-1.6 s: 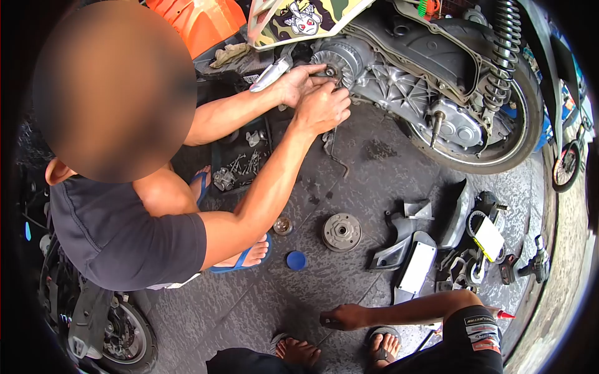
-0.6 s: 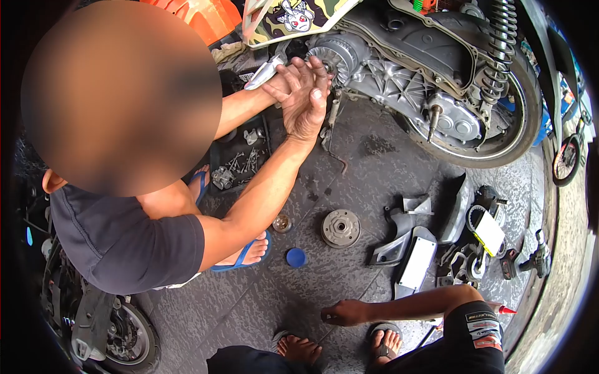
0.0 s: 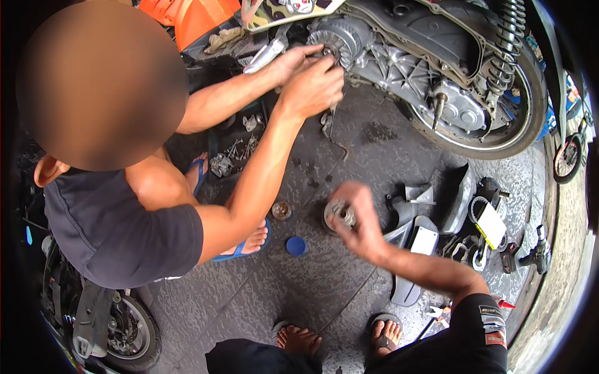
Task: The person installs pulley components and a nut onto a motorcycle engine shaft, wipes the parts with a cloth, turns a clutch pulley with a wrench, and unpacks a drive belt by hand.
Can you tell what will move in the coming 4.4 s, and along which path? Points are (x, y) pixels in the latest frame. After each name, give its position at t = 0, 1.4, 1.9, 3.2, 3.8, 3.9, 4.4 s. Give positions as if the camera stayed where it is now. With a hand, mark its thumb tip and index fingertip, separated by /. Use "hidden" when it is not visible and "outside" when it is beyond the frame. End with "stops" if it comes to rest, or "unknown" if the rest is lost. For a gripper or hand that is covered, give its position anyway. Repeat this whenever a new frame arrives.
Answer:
right hand: (334, 220)/(338, 202) (340, 318)/(338, 310) (340, 321)/(337, 311) unknown

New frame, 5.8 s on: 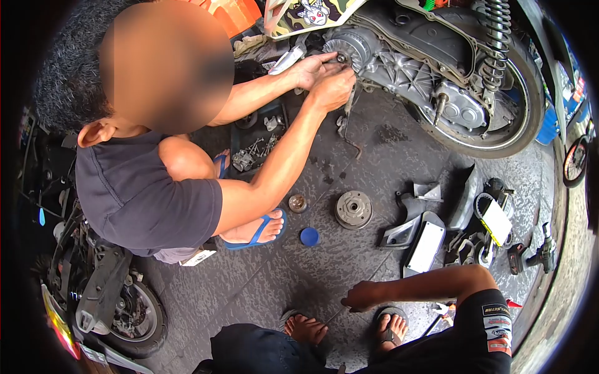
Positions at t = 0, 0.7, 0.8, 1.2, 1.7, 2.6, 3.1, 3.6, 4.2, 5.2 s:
dark plastic parts tray: (258, 140) (258, 140) (258, 140) (258, 140) (258, 140) (258, 140) (257, 137) (258, 123) (268, 121) (259, 116)
left hand: (328, 328)/(323, 329) (328, 328)/(323, 329) (328, 328)/(323, 328) (327, 328)/(323, 328) (327, 328)/(324, 328) (326, 329)/(322, 329) (326, 327)/(319, 329) (324, 326)/(320, 327) (327, 327)/(323, 326) (336, 322)/(335, 324)

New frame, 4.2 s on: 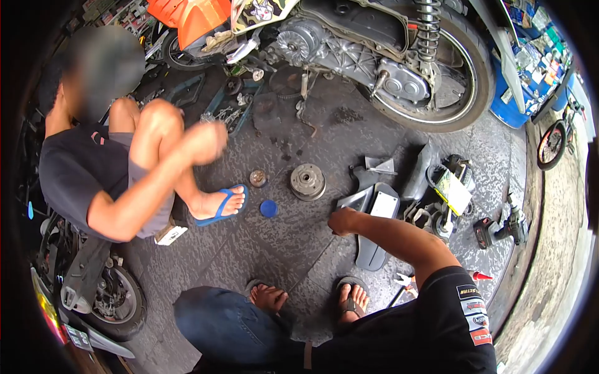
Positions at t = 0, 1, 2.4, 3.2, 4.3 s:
right hand: (335, 235)/(339, 227) (299, 198)/(295, 196) (318, 209)/(316, 209) (337, 216)/(336, 214) (333, 222)/(333, 219)

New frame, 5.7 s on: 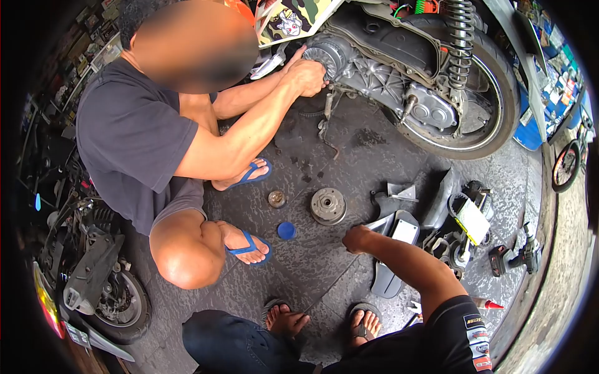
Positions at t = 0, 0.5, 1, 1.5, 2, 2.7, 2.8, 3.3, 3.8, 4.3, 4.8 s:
left hand: (307, 317)/(307, 318) (308, 318)/(307, 319) (309, 318)/(308, 317) (308, 318)/(307, 318) (308, 317)/(307, 319) (308, 316)/(306, 317) (307, 316)/(306, 317) (306, 320)/(303, 318) (398, 172)/(396, 160) (343, 213)/(345, 200) (289, 330)/(292, 329)
right hand: (350, 249)/(354, 246) (352, 249)/(354, 246) (353, 248)/(354, 246) (358, 249)/(354, 246) (358, 249)/(354, 247) (357, 249)/(355, 246) (354, 250)/(355, 246) (366, 258)/(370, 253) (406, 279)/(409, 273) (429, 298)/(434, 295) (431, 281)/(437, 278)

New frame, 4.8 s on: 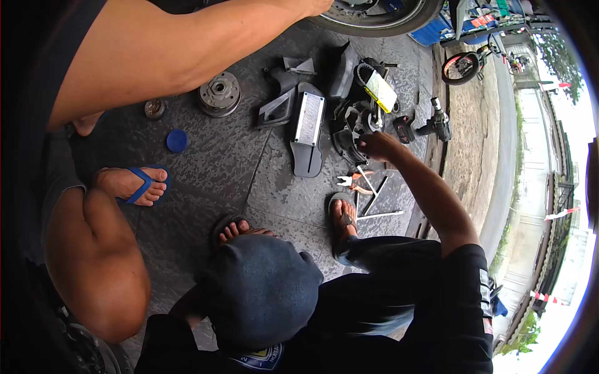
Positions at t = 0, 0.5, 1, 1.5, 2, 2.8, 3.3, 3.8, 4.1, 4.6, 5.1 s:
large flat ring wrench: hidden hidden hidden hidden hidden hidden hidden (173, 164) (169, 204) (174, 235) (190, 229)
dark cloth rag: (155, 27) (155, 27) (155, 27) (155, 27) (155, 27) (155, 27) (155, 27) (155, 27) (185, 23) (185, 31) (235, 199)
silver T-handle socket wrench: (374, 216) (374, 216) (401, 206) (397, 200) (369, 171) (359, 186) (365, 188) stops
left hand: (240, 258)/(241, 254) (300, 204)/(299, 209) (315, 188)/(313, 195) (311, 191)/(306, 198) (314, 202)/(311, 208) (317, 222)/(311, 217) (303, 258)/(297, 255) (307, 250)/(301, 249) stops
right hand: (360, 149)/(364, 145) (381, 210)/(382, 222) (378, 216)/(379, 221) (376, 219)/(376, 211) (372, 186)/(372, 178) (366, 187)/(366, 180) (341, 184)/(328, 176) (322, 191)/(317, 182) (322, 169)/(318, 162) (320, 164)/(317, 158) (295, 154)/(294, 144)

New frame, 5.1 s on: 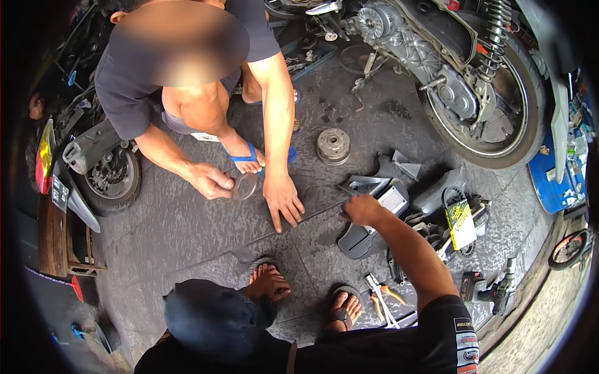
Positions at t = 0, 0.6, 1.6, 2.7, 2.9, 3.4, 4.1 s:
round metal clutch pulley: (333, 146) (333, 146) (334, 145) (334, 146) (333, 150) (333, 150) (321, 134)
large flat ring wrench: (240, 188) (305, 186) (317, 168) (306, 157) (300, 163) (296, 163) hidden
left hand: (290, 292)/(289, 288) (282, 310)/(280, 308) (279, 321)/(276, 319) (290, 317)/(285, 316) stops
right hand: (342, 218)/(351, 213) (348, 207)/(353, 204) (397, 272)/(411, 275) (363, 254)/(372, 248) stops

